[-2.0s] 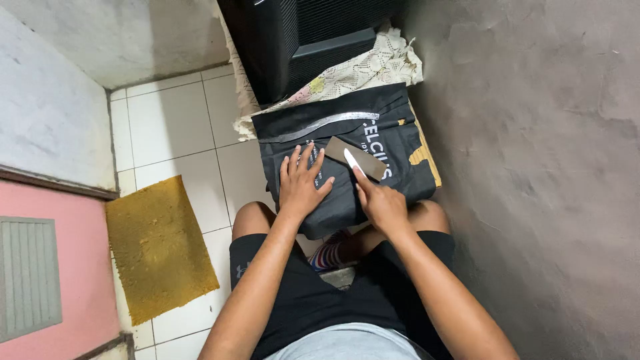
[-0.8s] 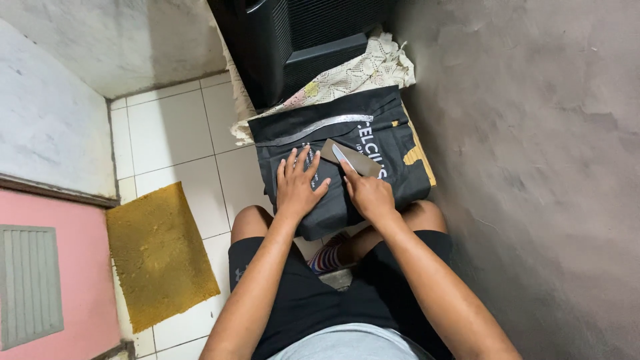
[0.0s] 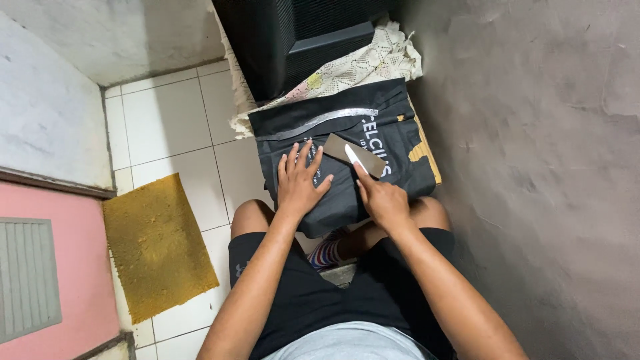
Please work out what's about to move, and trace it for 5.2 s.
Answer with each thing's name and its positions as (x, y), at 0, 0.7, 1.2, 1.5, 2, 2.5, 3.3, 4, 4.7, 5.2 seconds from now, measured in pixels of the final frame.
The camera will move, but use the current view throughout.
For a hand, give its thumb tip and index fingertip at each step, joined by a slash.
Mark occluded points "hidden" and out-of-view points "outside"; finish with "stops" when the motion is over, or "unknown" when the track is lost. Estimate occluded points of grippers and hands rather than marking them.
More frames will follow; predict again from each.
small knife with green handle: (357, 163) (381, 185) (349, 155) (367, 174) (360, 171) (358, 164) (350, 156) (370, 170) (368, 170) (365, 170)
right hand: (360, 184)/(355, 167) (387, 211)/(382, 187) (352, 176)/(347, 161) (370, 200)/(367, 176) (364, 194)/(359, 176) (361, 187)/(356, 168) (352, 173)/(349, 160) (373, 193)/(368, 176) (371, 194)/(368, 171) (369, 194)/(363, 175)

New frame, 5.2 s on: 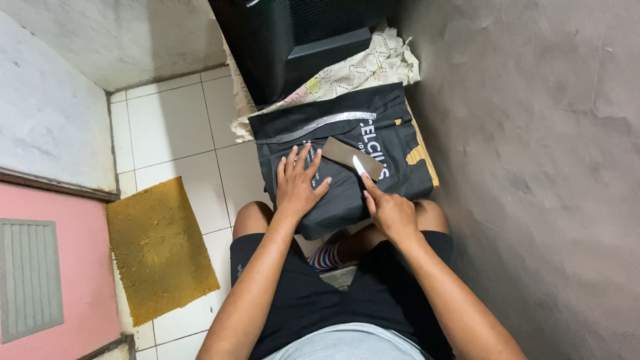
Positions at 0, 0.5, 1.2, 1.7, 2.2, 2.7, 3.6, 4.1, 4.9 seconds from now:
small knife with green handle: (363, 173) (360, 172) (342, 157) (374, 184) (346, 158) (395, 185) (372, 201) (353, 205) (360, 208)
left hand: (330, 181)/(320, 153) (330, 181)/(320, 154) (329, 180)/(319, 153) (329, 180)/(320, 153) (330, 179)/(319, 152) (329, 183)/(313, 148) (352, 187)/(355, 175) (340, 190)/(344, 176) (351, 187)/(348, 181)
right hand: (367, 196)/(362, 178) (364, 197)/(361, 174) (344, 176)/(339, 161) (377, 210)/(374, 187) (346, 176)/(343, 159) (396, 192)/(397, 183) (379, 209)/(375, 198) (360, 214)/(355, 203) (357, 220)/(360, 201)

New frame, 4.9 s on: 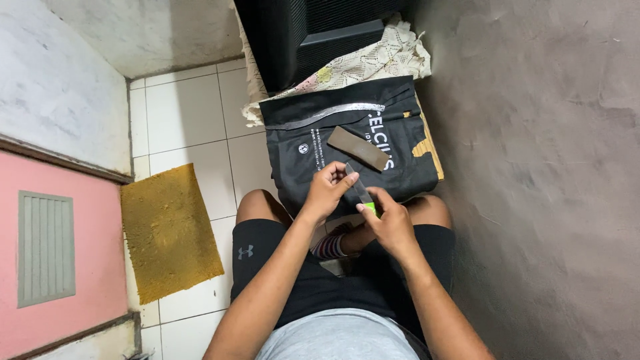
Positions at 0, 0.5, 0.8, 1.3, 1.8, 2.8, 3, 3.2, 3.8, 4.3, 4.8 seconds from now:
small knife with green handle: (364, 196) (365, 196) (366, 196) (388, 198) (407, 190) (417, 188) (428, 186) (426, 188) (430, 185) (424, 192) (419, 187)
left hand: (356, 176)/(354, 170) (355, 173)/(360, 166) (356, 174)/(361, 168) (366, 182)/(366, 165) (368, 198)/(372, 182) stops
right hand: (360, 207)/(364, 190) (361, 205)/(364, 190) (363, 203)/(363, 191) (381, 198)/(390, 183) (411, 194)/(412, 191) (416, 209)/(416, 196) (423, 207)/(427, 194) (422, 208)/(425, 195) (425, 205)/(431, 193) (430, 198)/(431, 193) (422, 197)/(422, 184)

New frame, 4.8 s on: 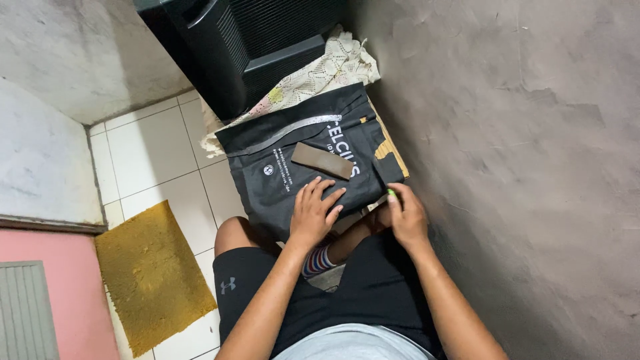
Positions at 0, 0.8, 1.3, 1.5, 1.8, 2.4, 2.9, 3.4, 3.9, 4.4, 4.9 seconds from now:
small knife with green handle: (387, 187) (385, 185) (397, 197) (400, 201) (409, 204) (401, 193) (405, 192) (367, 193) (324, 199) (326, 201) (337, 199)
left hand: (341, 208)/(345, 191) (370, 201)/(376, 187) (368, 202)/(376, 187) (368, 201)/(376, 188) (369, 203)/(377, 188) (368, 202)/(377, 188) (368, 203)/(377, 188) (327, 182)/(331, 169) (309, 186)/(311, 172) (309, 187)/(312, 177) (317, 188)/(317, 174)
right hand: (392, 196)/(389, 184) (384, 201)/(385, 193) (397, 214)/(399, 207) (401, 220)/(402, 212) (411, 222)/(412, 207) (410, 198)/(407, 191) (416, 201)/(413, 193) (379, 199)/(373, 191) (333, 208)/(331, 202) (326, 208)/(334, 202) (340, 205)/(345, 205)

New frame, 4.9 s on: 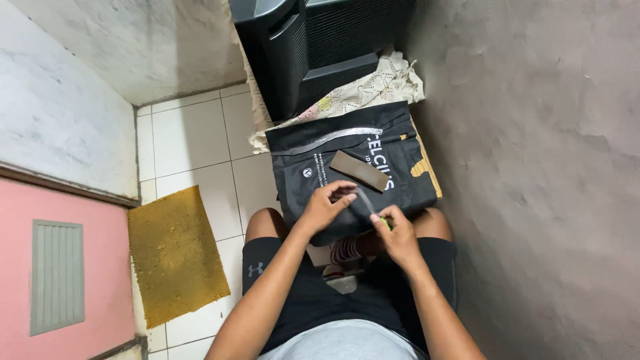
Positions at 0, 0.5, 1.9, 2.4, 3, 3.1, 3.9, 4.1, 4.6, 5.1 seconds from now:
small knife with green handle: (371, 210) (402, 202) (397, 202) (369, 182) (368, 174) (367, 166) (368, 183) (367, 168) (371, 162) (366, 170)
left hand: (356, 197)/(357, 184) (359, 185)/(366, 161) (369, 168)/(342, 160) (337, 189)/(334, 169) stops
right hand: (374, 216)/(378, 217) (404, 209)/(403, 209) (397, 212)/(400, 191) (376, 204)/(369, 185) (375, 200)/(368, 178) (373, 190)/(367, 170) (377, 209)/(370, 187) (375, 194)/(367, 173) (378, 183)/(372, 165) (373, 194)/(366, 175)

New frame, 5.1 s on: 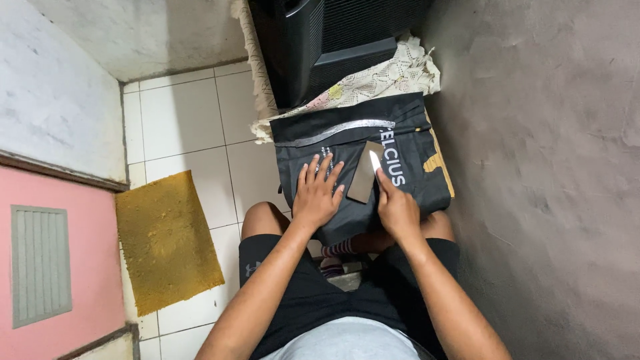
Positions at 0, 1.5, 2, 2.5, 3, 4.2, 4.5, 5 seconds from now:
small knife with green handle: (377, 167) (379, 163) (378, 178) (380, 156) (380, 186) (380, 174) (381, 154) (382, 190)
right hand: (384, 192)/(377, 172) (387, 180)/(381, 158) (390, 204)/(382, 181) (388, 168)/(383, 148) (391, 214)/(382, 188) (386, 201)/(382, 179) (384, 175)/(380, 156) (385, 212)/(382, 191)

